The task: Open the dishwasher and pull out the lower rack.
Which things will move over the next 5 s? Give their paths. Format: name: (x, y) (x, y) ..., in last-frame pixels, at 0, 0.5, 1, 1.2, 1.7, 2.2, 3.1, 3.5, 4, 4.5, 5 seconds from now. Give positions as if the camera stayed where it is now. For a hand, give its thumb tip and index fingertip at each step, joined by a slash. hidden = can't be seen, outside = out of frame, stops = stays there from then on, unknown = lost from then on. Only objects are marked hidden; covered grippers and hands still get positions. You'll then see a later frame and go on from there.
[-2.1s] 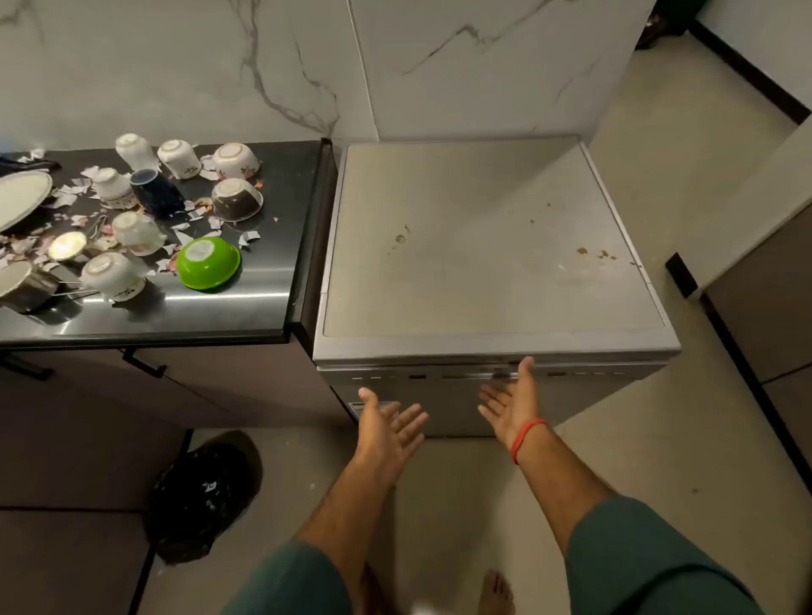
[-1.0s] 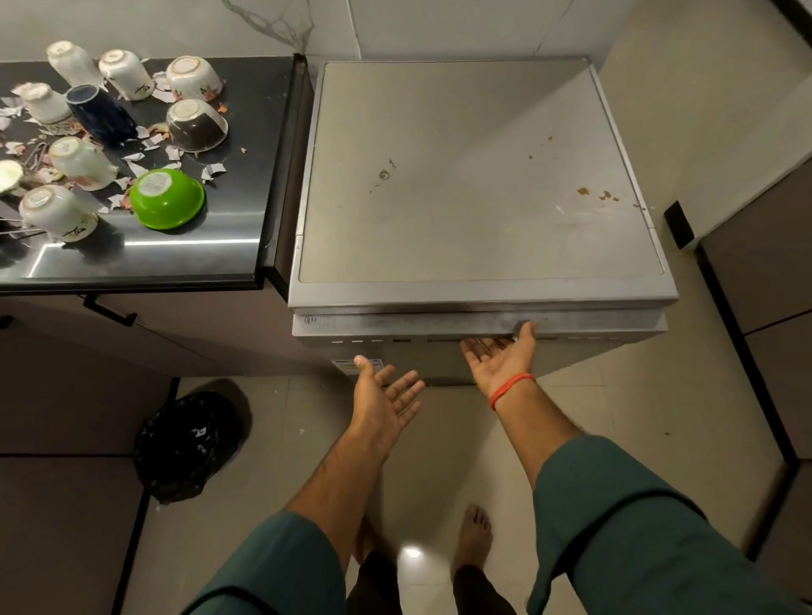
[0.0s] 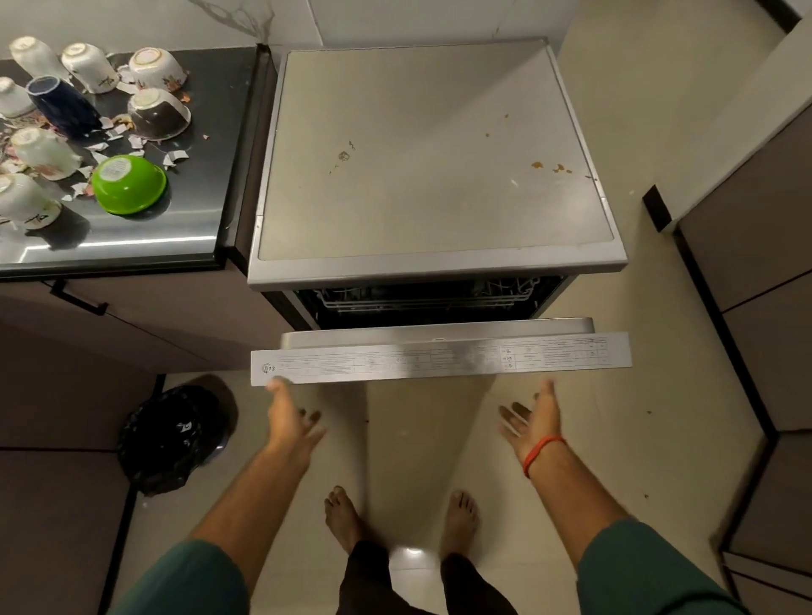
silver dishwasher door: (440, 354) (445, 354) (446, 390) (444, 402) (439, 426) (440, 436) (438, 445) (434, 457) stops
left hand: (275, 379)/(284, 391) (249, 350)/(257, 362) (252, 391)/(264, 408) (255, 415)/(265, 430) (265, 475)/(270, 475) (345, 502)/(345, 511) (407, 523)/(417, 525) (410, 571)/(423, 576) (411, 579)/(401, 605) outside/(408, 564) outside/(412, 573)
right hand: (544, 379)/(524, 391) (605, 330)/(603, 345) (602, 377)/(602, 386) (604, 397)/(603, 406) (608, 448)/(608, 449) (534, 475)/(523, 484) (493, 516)/(490, 523) (492, 561)/(486, 570) (453, 601)/(459, 559) outside/(463, 559) outside/(465, 571)

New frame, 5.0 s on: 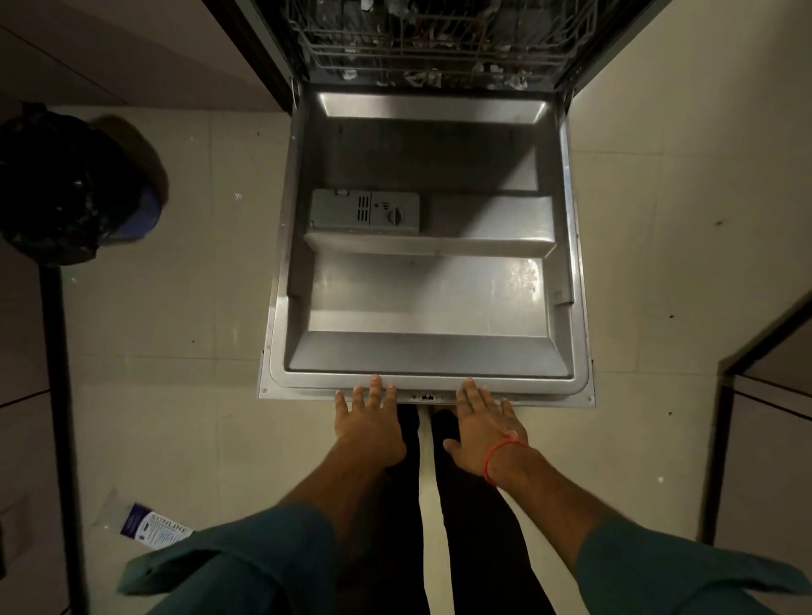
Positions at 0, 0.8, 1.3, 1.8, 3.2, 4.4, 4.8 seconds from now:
wire lower dish rack: (439, 41) (439, 41) (439, 41) (439, 41) (441, 12) (435, 121) (432, 176)
left hand: (399, 436)/(390, 378) (399, 405)/(392, 364) (386, 357)/(376, 341) (378, 329)/(371, 318) (370, 89)/(363, 27) (364, 247)/(358, 220) (360, 322)/(354, 300)
right hand: (443, 434)/(459, 381) (434, 393)/(444, 358) (435, 391)/(443, 361) (452, 327)/(462, 306) (497, 94)/(512, 34) (491, 238)/(488, 229) (485, 302)/(485, 291)

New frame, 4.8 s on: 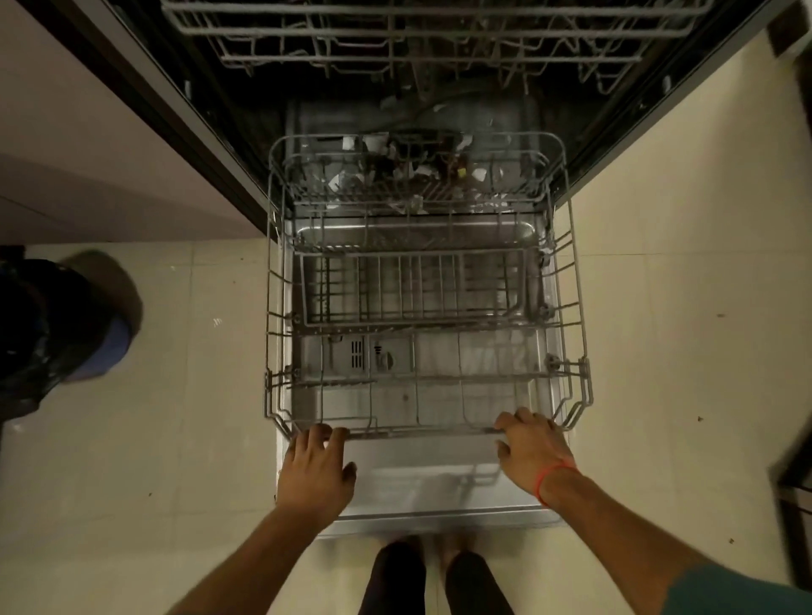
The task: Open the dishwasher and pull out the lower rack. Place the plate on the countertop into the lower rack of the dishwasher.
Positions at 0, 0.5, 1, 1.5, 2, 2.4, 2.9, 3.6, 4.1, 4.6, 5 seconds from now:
wire lower dish rack: (422, 292) (424, 334) (423, 331) (402, 306) (402, 306) (402, 306) (402, 306) (402, 306) (402, 306) hidden hidden
left hand: (351, 477)/(343, 446) (357, 517)/(349, 479) (357, 517)/(349, 470) (354, 517)/(335, 462) outside/(298, 489) unknown
right hand: (498, 439)/(496, 424) (496, 499)/(498, 475) (485, 493)/(489, 461) (475, 496)/(491, 448) (461, 582)/(492, 467) outside/(664, 580) unknown

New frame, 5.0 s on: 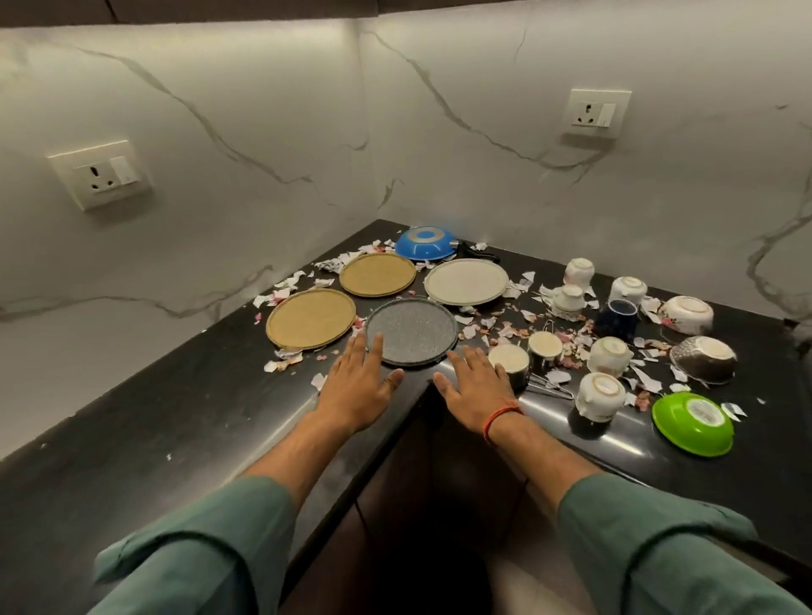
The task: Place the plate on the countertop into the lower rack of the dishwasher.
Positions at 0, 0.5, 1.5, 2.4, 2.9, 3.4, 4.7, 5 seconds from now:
grey speckled plate: (411, 331) (411, 331) (408, 331) (409, 332) (414, 333) (405, 323) (568, 342) (751, 435)
tan speckled plate: (311, 318) (311, 318) (311, 318) (311, 318) (312, 325) (312, 313) (447, 316) (566, 349)
left hand: (400, 368)/(376, 330) (374, 342)/(357, 324) (364, 324)/(355, 320) (325, 319)/(318, 314) (284, 338)/(259, 326) (279, 311)/(278, 311) (423, 318)/(424, 312) (544, 353)/(544, 343)
right hand: (437, 374)/(450, 348) (418, 335)/(433, 325) (436, 301)/(452, 307) (439, 295)/(439, 303) (443, 298)/(438, 303) (434, 291)/(428, 297) (620, 342)/(612, 343) outside/(811, 461)

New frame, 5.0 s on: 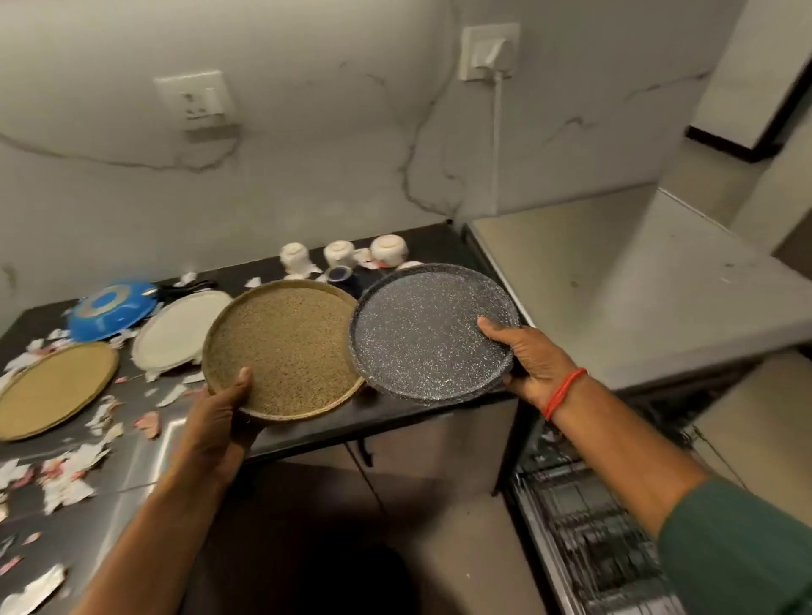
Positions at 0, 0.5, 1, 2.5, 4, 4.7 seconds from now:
grey speckled plate: (434, 334) (765, 392) outside (681, 580) (641, 570) (645, 590)
tan speckled plate: (287, 350) (519, 355) (626, 437) (596, 513) (583, 516) (599, 506)
left hand: (256, 376)/(255, 364) (483, 362)/(495, 353) (595, 427)/(605, 419) (584, 507)/(575, 498) (568, 510)/(563, 502) (581, 509)/(585, 501)
right hand: (474, 327)/(469, 328) (790, 413)/(767, 405) outside outside/(697, 613) outside/(647, 592) outside

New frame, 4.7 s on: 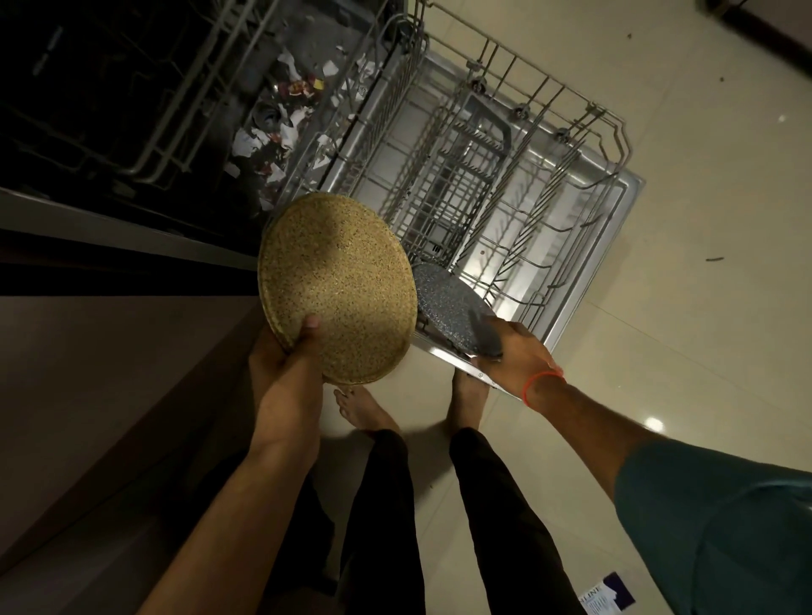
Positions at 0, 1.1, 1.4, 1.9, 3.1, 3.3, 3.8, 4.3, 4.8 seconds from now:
tan speckled plate: (337, 288) (476, 184) (520, 204) (510, 261) (469, 272) (466, 276) (462, 286) (459, 294) (449, 299)
left hand: (317, 318)/(311, 303) (424, 221)/(399, 203) (407, 246)/(384, 214) (399, 295)/(381, 259) (390, 309)/(375, 270) (386, 317)/(373, 281) (391, 313)/(373, 279) (382, 330)/(366, 295) (364, 336)/(348, 296)
right hand: (473, 362)/(488, 312) (557, 200)/(534, 193) (558, 209)/(551, 217) (544, 275)/(533, 254) (503, 310)/(487, 272) (497, 315)/(485, 277) (492, 331)/(484, 291) (478, 337)/(474, 294) (459, 306)/(478, 275)

